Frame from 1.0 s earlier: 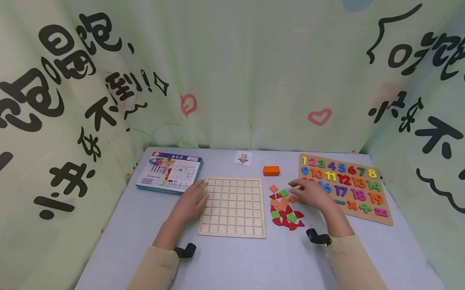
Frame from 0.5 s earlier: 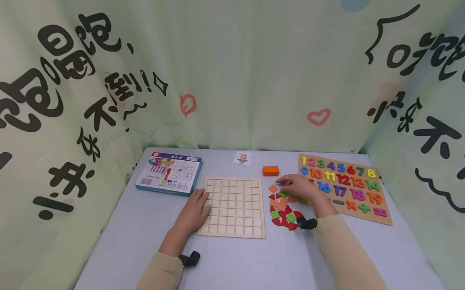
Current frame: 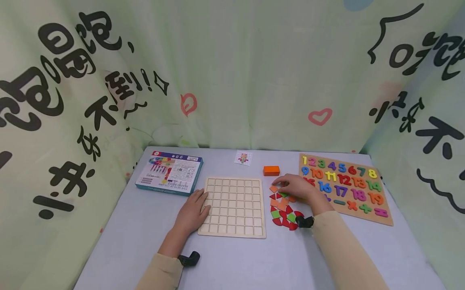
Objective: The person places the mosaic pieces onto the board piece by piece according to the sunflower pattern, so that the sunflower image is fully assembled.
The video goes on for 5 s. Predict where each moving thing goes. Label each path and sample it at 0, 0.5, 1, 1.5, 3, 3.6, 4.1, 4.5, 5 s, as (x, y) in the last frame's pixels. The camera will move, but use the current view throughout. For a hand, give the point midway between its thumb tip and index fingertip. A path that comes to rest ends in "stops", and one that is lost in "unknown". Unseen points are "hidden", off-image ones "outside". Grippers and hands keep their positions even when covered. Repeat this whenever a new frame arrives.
orange square tile: (274, 188) (274, 189) (276, 188) (276, 185) (236, 188) stops
right hand: (280, 187) (279, 187) (281, 188) (281, 186) (242, 187) (240, 188) (242, 185) (264, 179) (277, 192)

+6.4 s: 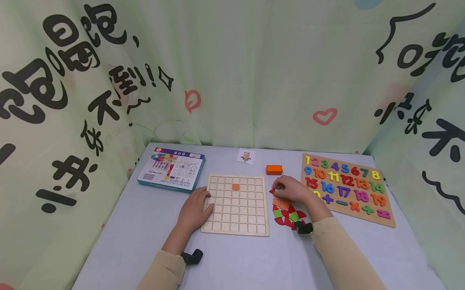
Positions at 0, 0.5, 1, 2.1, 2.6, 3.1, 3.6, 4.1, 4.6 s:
red triangle tile: (272, 191) (261, 184) (240, 183) (229, 186) stops
right hand: (278, 191) (267, 186) (248, 184) (236, 185) (235, 185) (236, 185) (245, 180) (275, 181) (285, 192)

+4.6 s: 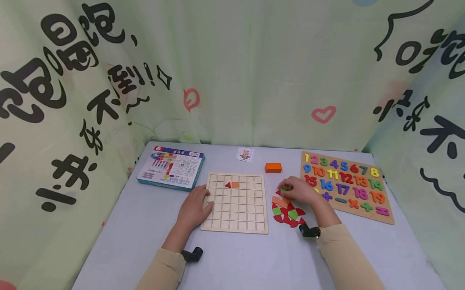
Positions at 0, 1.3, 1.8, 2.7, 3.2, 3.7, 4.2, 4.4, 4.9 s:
red triangle tile: (279, 193) (275, 185) (262, 183) (243, 183) stops
right hand: (284, 190) (279, 187) (267, 185) (250, 185) (250, 185) (251, 186) (255, 182) (264, 180) (287, 186)

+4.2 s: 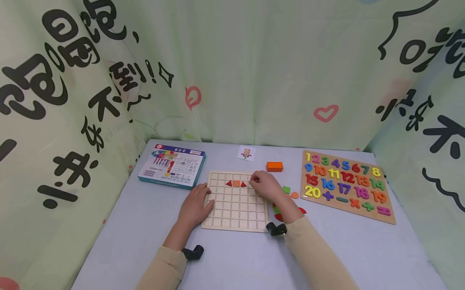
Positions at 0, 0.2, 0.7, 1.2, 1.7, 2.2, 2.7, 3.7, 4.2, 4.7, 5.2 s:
orange square tile: (287, 198) (287, 198) (287, 198) (287, 198) (288, 197) (288, 196) (288, 195) (258, 186) (238, 188) (229, 189) (228, 190)
right hand: (256, 181) (266, 179) (289, 186) (295, 197) (294, 196) (293, 195) (294, 195) (265, 187) (246, 188) (237, 188) (236, 189)

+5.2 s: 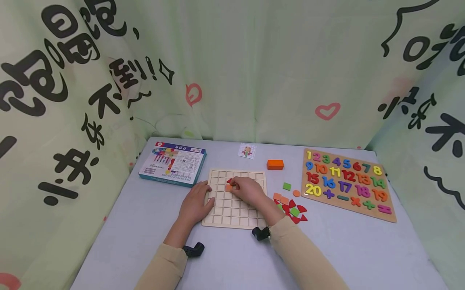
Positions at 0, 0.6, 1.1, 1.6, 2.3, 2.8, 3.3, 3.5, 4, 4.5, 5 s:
orange round tile: (296, 193) (296, 193) (296, 193) (296, 193) (296, 193) (297, 193) (297, 193) (297, 192) (288, 186) (270, 186) (249, 187)
right hand: (236, 187) (236, 186) (248, 182) (282, 180) (304, 192) (302, 193) (302, 192) (302, 191) (295, 186) (275, 186) (254, 187)

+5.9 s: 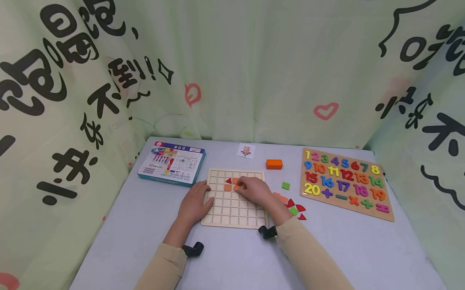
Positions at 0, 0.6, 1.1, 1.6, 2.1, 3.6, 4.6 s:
orange square tile: (276, 195) (276, 195) (276, 195) (276, 195) (276, 195) (272, 190) (244, 187)
right hand: (242, 186) (242, 187) (242, 186) (258, 186) (281, 190) (277, 190) (251, 187)

